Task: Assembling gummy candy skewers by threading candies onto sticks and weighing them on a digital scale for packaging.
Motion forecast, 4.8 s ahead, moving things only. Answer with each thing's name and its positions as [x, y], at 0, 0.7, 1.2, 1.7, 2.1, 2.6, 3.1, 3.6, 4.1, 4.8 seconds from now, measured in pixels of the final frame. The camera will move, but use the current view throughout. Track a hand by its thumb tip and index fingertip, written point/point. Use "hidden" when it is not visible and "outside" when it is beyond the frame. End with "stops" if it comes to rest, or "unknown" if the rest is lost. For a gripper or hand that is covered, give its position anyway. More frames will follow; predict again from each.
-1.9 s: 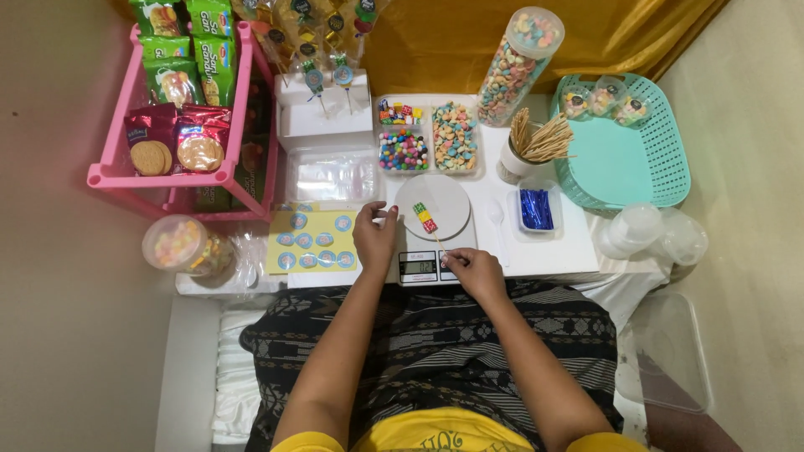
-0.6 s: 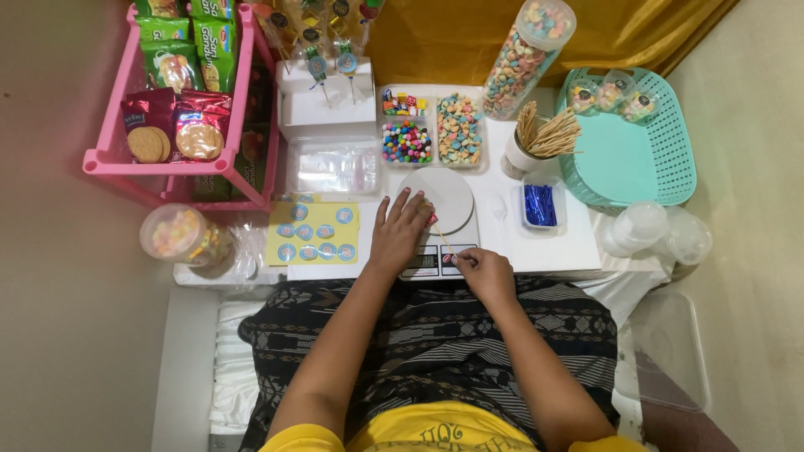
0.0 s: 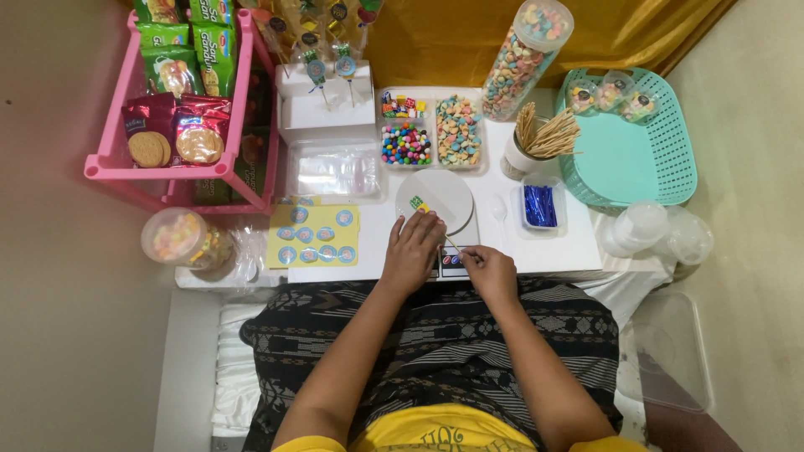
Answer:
left hand: [439, 244]/[444, 225] [435, 243]/[438, 227] [420, 231]/[429, 222] [424, 226]/[429, 224] [427, 233]/[434, 233] [439, 246]/[446, 245] [448, 237]/[450, 220] [451, 247]/[453, 219] [456, 253]/[458, 227] [437, 232]/[434, 211]

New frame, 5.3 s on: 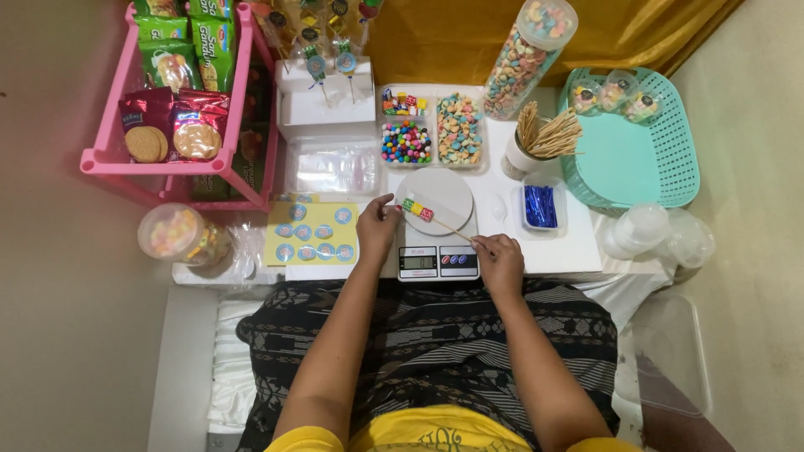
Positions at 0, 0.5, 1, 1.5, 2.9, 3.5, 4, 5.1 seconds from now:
left hand: [396, 211]/[392, 198] [397, 213]/[391, 201] [399, 212]/[394, 203] [402, 217]/[397, 208] [406, 212]/[396, 208] [408, 218]/[397, 208] [406, 217]/[397, 209] [408, 217]/[402, 216]
right hand: [476, 245]/[474, 239] [474, 245]/[473, 238] [478, 234]/[478, 227] [485, 226]/[484, 220] [484, 223]/[485, 220] stops

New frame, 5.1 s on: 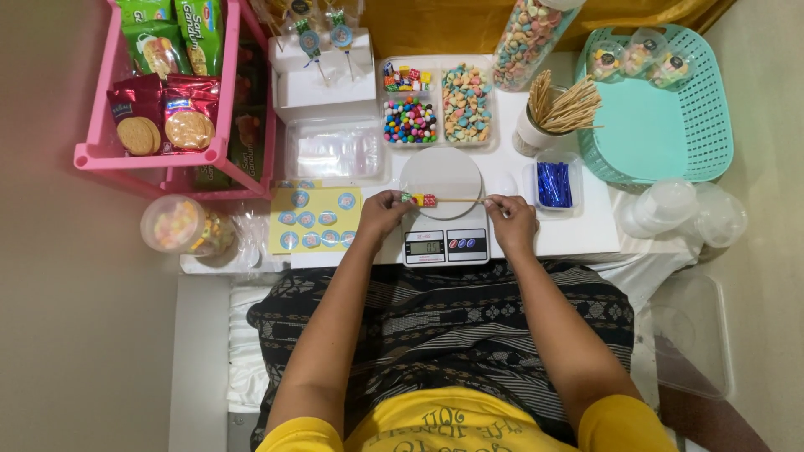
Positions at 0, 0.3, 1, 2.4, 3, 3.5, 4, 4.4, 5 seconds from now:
left hand: [411, 204]/[405, 202] [413, 205]/[407, 203] [413, 206]/[409, 203] [434, 193]/[433, 185] [433, 200]/[430, 196] stops
right hand: [487, 205]/[488, 202] [488, 205]/[489, 201] [488, 206]/[489, 202] [484, 205]/[487, 202] [475, 198]/[474, 187] [451, 205]/[449, 197] [450, 205]/[449, 201] [455, 240]/[449, 196] [459, 239]/[442, 192]

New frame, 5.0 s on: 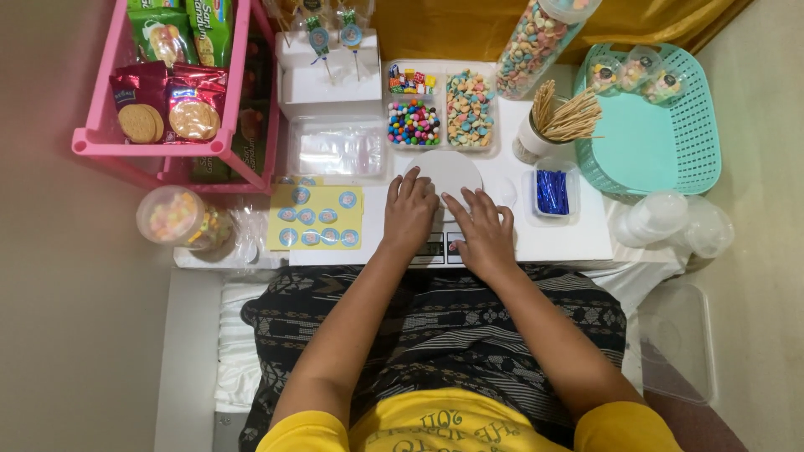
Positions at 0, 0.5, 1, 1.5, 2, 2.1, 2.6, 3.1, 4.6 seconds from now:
gummy candy skewer in clear plastic wrapper: [440, 203] [441, 203] [441, 203] [441, 209] [433, 198] [431, 199] [416, 221] [420, 233] [454, 204]
left hand: [436, 204]/[432, 201] [434, 205]/[433, 203] [436, 208]/[436, 206] [437, 208]/[438, 207] [405, 223]/[380, 212] [408, 225]/[389, 218] [429, 236]/[426, 231] [427, 242]/[427, 243] [456, 217]/[457, 215]
right hand: [459, 243]/[445, 195] [457, 228]/[461, 193] [470, 229]/[470, 220] [469, 235]/[468, 231] [463, 238]/[465, 233] [460, 241]/[461, 235] [443, 266]/[443, 259] [429, 288]/[434, 269] [461, 178]/[462, 156]

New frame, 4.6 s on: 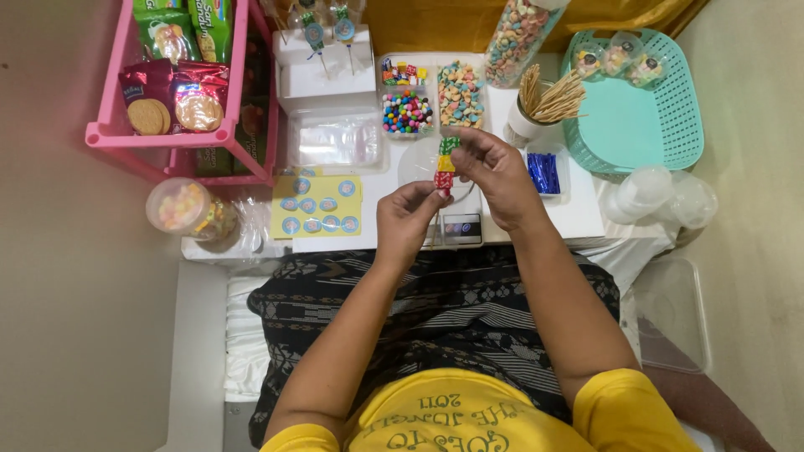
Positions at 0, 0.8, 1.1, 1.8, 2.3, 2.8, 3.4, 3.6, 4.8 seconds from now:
gummy candy skewer in clear plastic wrapper: [443, 181] [444, 156] [444, 151] [450, 151] [446, 172] [430, 175] [444, 182] stops
left hand: [446, 193]/[447, 191] [443, 170]/[447, 167] [442, 167]/[444, 162] [445, 167]/[444, 162] [443, 184]/[447, 181] [433, 183]/[437, 182] [445, 187]/[443, 186] stops
right hand: [449, 154]/[450, 134] [444, 149]/[453, 125] [441, 157]/[450, 141] [450, 154]/[461, 142] [446, 175]/[451, 154] [451, 189]/[455, 176] [451, 191]/[457, 183] [445, 195]/[450, 187] [447, 195]/[448, 196]

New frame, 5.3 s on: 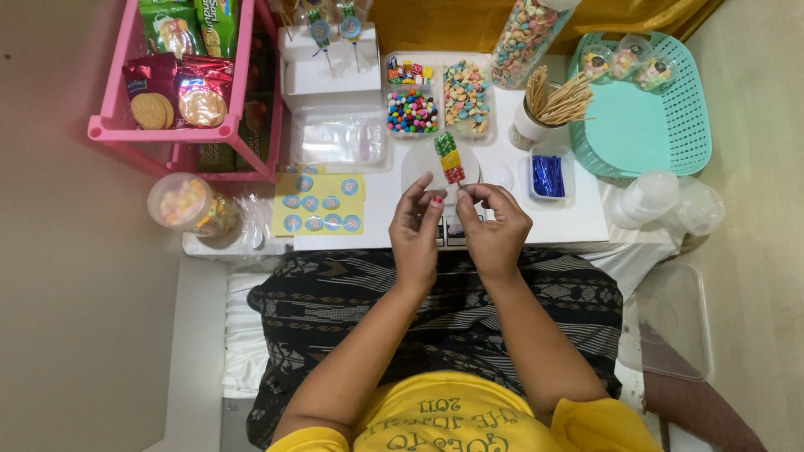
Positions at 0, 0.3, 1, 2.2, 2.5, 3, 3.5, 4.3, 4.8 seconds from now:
gummy candy skewer in clear plastic wrapper: [455, 176] [456, 175] [453, 179] [444, 188] [447, 192] [447, 191] [445, 195] [448, 200] [451, 212]
left hand: [442, 200]/[431, 174] [440, 203]/[438, 194] [448, 201]/[446, 191] [449, 202]/[444, 197] [451, 204]/[447, 200] [451, 208]/[447, 209] [446, 210]/[447, 218] [448, 212]/[450, 225] [448, 222]/[451, 233]
right hand: [462, 193]/[461, 193] [463, 193]/[463, 192] [462, 196]/[461, 195] [450, 203]/[449, 201] [452, 203]/[454, 198] [446, 210]/[448, 201] [449, 213]/[457, 195] [446, 214]/[446, 194] [472, 173]/[470, 167]

